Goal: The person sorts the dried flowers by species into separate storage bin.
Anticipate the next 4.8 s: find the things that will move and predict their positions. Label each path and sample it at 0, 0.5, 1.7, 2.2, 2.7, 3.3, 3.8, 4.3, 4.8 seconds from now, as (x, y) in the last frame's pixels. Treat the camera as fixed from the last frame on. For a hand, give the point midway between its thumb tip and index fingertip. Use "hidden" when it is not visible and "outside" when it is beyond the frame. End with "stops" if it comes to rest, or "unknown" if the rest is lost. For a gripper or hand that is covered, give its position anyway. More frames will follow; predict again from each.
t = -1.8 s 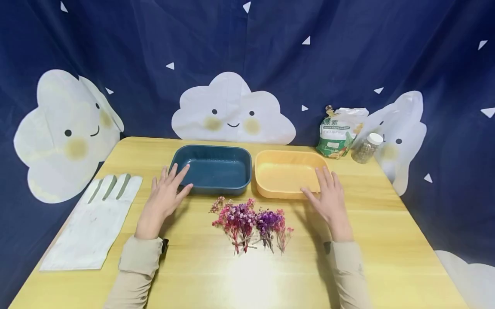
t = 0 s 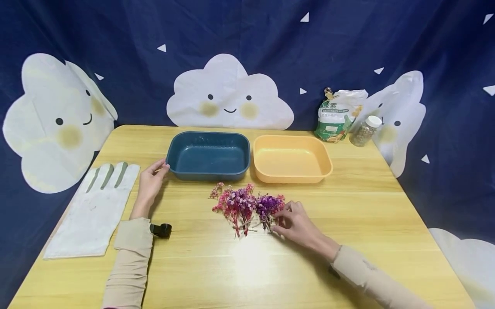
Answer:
bright purple dried flower sprig: (268, 206) (267, 206) (269, 203) (267, 201) (265, 191) (247, 159) (231, 144) (215, 146) (208, 155)
right hand: (273, 224) (269, 225) (274, 223) (274, 222) (270, 211) (252, 177) (235, 161) (219, 160) (214, 164)

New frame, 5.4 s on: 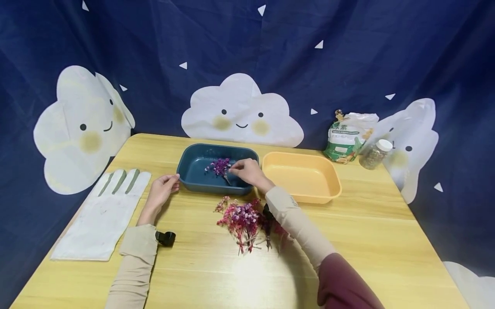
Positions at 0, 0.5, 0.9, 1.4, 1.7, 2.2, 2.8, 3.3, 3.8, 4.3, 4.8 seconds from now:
pale lilac dried flower sprig: (247, 214) (247, 214) (247, 214) (247, 214) (247, 214) (248, 213) (250, 209) (254, 193) (251, 167) (241, 154) (235, 157)
right hand: (228, 171) (238, 176) (253, 201) (256, 230) (251, 236) (246, 240) (249, 237) (253, 221) (248, 193) (238, 175) (235, 175)

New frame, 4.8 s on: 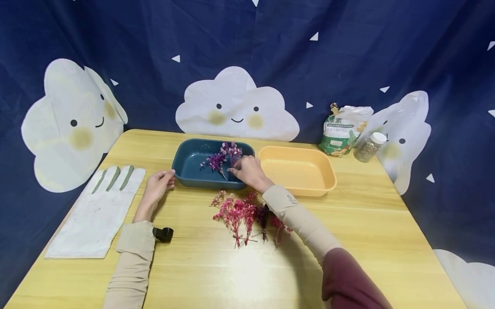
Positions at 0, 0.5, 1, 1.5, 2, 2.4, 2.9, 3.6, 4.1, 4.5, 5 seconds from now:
pale lilac dried flower sprig: (231, 153) (235, 160) (239, 162) stops
dark purple dried flower sprig: (264, 215) (264, 215) (264, 215) (264, 215) (264, 215) (264, 215) (267, 215) (264, 214) (266, 211) (268, 206) (271, 198)
right hand: (231, 170) (234, 168) (240, 169) (249, 184) (261, 212) (266, 228) (264, 232) (265, 233) (270, 230) (271, 225) (273, 218)

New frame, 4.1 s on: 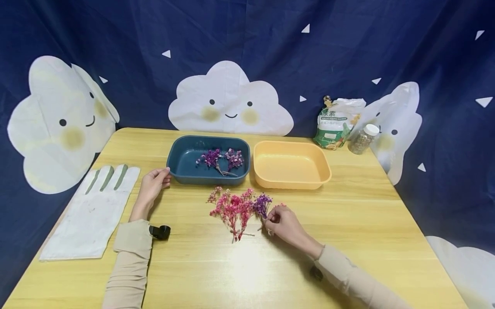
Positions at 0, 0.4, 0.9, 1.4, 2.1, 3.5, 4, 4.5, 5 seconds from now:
dark purple dried flower sprig: (261, 205) (264, 200) (267, 193) (259, 179) (234, 157) (201, 166) stops
right hand: (266, 224) (267, 219) (269, 213) (263, 198) (239, 172) (212, 171) (214, 168) (236, 162) (290, 158)

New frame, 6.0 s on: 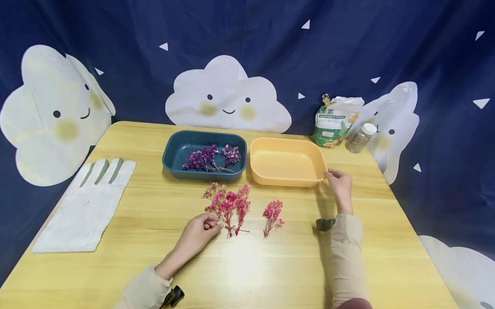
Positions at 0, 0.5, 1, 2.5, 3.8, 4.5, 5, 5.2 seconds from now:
large pink dried flower sprig: (224, 203) (224, 203) (224, 202) (223, 198) (225, 194) (224, 196) (227, 192) (229, 190)
left hand: (219, 224) (228, 230) (230, 233) (219, 227) (224, 225) (223, 227) (227, 226) (230, 225)

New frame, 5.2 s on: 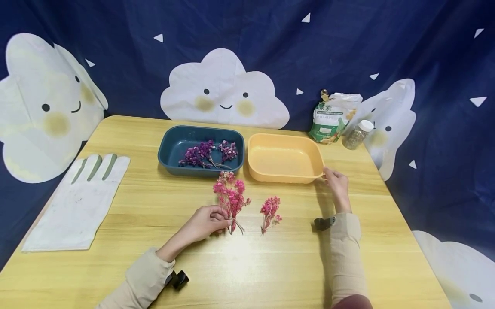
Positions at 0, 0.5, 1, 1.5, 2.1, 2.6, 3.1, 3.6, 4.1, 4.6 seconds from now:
large pink dried flower sprig: (227, 188) (241, 180) (248, 159) (260, 141) (278, 146) (280, 161) stops
left hand: (228, 223) (239, 216) (247, 189) (259, 166) (269, 163) (265, 168) (269, 168) (269, 163) (254, 178) (244, 207)

